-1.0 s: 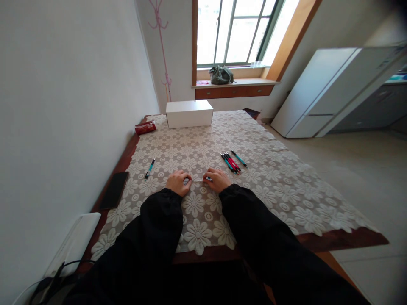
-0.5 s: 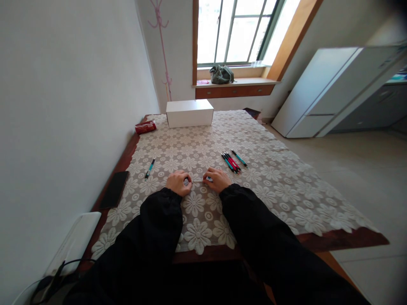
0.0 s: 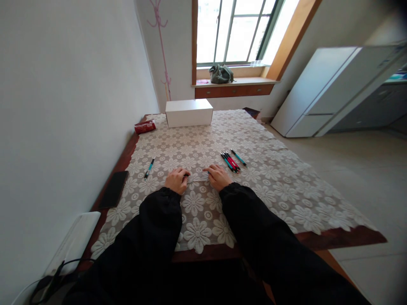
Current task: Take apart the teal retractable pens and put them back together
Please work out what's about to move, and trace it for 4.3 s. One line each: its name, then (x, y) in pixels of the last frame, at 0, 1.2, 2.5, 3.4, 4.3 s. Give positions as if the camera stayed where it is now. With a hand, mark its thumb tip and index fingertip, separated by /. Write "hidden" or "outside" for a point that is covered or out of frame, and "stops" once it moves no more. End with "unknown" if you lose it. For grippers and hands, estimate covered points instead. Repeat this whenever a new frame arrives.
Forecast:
teal retractable pen: (226, 163) (226, 163) (215, 165) (211, 172) hidden
right hand: (209, 175)/(202, 172) (206, 178)/(201, 178) (215, 163)/(213, 161) (208, 173)/(205, 171) (203, 181)/(203, 181)

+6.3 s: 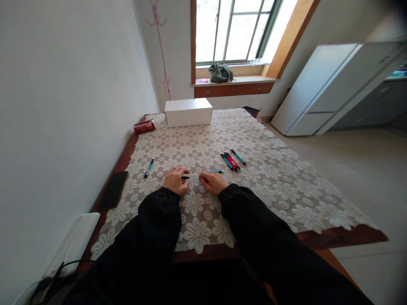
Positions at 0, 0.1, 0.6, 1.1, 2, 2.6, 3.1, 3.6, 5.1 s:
right hand: (201, 180)/(199, 181) (200, 180)/(200, 181) (201, 179)/(201, 180) (201, 179)/(201, 180) (201, 182)/(197, 180) (200, 182)/(195, 174) (202, 178)/(201, 179) (201, 179)/(200, 181) (210, 172)/(207, 168)

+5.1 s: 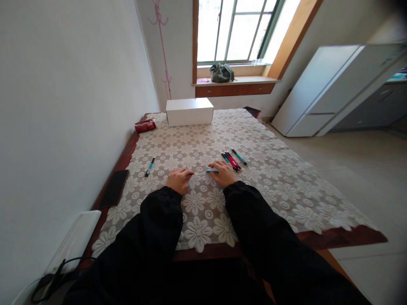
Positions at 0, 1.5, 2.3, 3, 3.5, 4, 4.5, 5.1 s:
teal retractable pen: (214, 171) (201, 177) stops
left hand: (191, 177)/(194, 175) (196, 181)/(197, 179) stops
right hand: (210, 172)/(208, 168) (201, 180)/(198, 178) stops

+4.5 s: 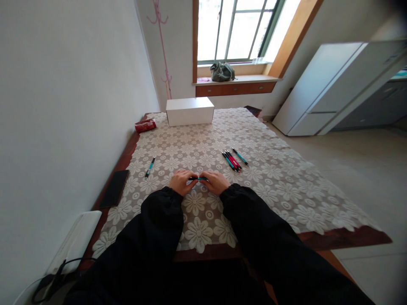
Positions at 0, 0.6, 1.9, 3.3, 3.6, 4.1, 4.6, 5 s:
right hand: (200, 181)/(199, 180) (201, 181)/(200, 180) (200, 181)/(199, 176) (201, 179)/(205, 183) stops

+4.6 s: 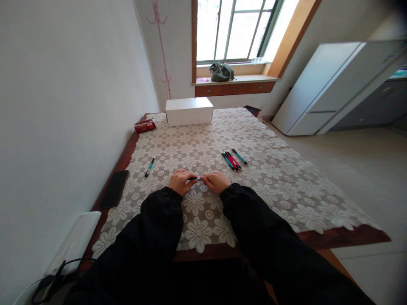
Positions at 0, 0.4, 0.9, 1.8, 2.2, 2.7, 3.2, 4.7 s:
teal retractable pen: (198, 178) (198, 179) (198, 178) (198, 176) (198, 177) (199, 169) (198, 169) (201, 168)
black pen grip section: (193, 178) (193, 179) (193, 179) hidden hidden (191, 169) (190, 169) (194, 170)
left hand: (198, 182)/(196, 179) (199, 182)/(196, 180) (199, 182)/(196, 180) (194, 177)/(194, 178) (194, 178)/(195, 178) (187, 168)/(188, 170) (186, 166)/(187, 177) (193, 172)/(191, 171)
right hand: (201, 178)/(206, 184) (200, 178)/(206, 184) (200, 178)/(206, 184) (201, 178)/(201, 178) (202, 179)/(201, 180) (208, 168)/(207, 168) (207, 169)/(206, 169) (210, 166)/(207, 161)

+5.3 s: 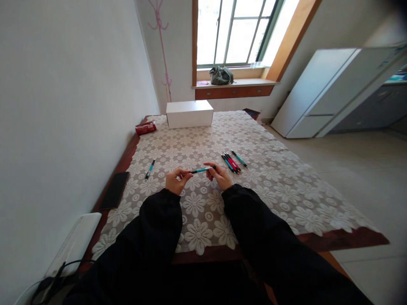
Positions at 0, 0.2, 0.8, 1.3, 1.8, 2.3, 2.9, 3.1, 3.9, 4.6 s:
teal retractable pen: (200, 170) (200, 171) (218, 165) (227, 163) (227, 163) (230, 161) stops
black pen grip section: (193, 172) (193, 171) (211, 162) (223, 158) (222, 158) (226, 156) stops
teal retractable pen: (150, 169) (150, 169) (150, 169) (150, 169) (150, 169) (152, 165) (154, 165) (159, 165) (195, 177) (198, 179)
left hand: (193, 175)/(190, 174) (191, 172)/(188, 173) (189, 171)/(188, 169) (190, 172)/(190, 172) (187, 171)/(186, 171) (156, 165)/(152, 161) (155, 170)/(158, 167) (161, 168)/(165, 166) (198, 180)/(190, 175) (194, 181)/(194, 179)
right hand: (209, 169)/(204, 165) (206, 172)/(202, 169) (222, 169)/(225, 168) (229, 167)/(232, 169) (228, 166)/(237, 157) (230, 166)/(234, 163) (223, 170)/(222, 162) (223, 169)/(224, 161) (204, 177)/(204, 182) (203, 180)/(204, 183)

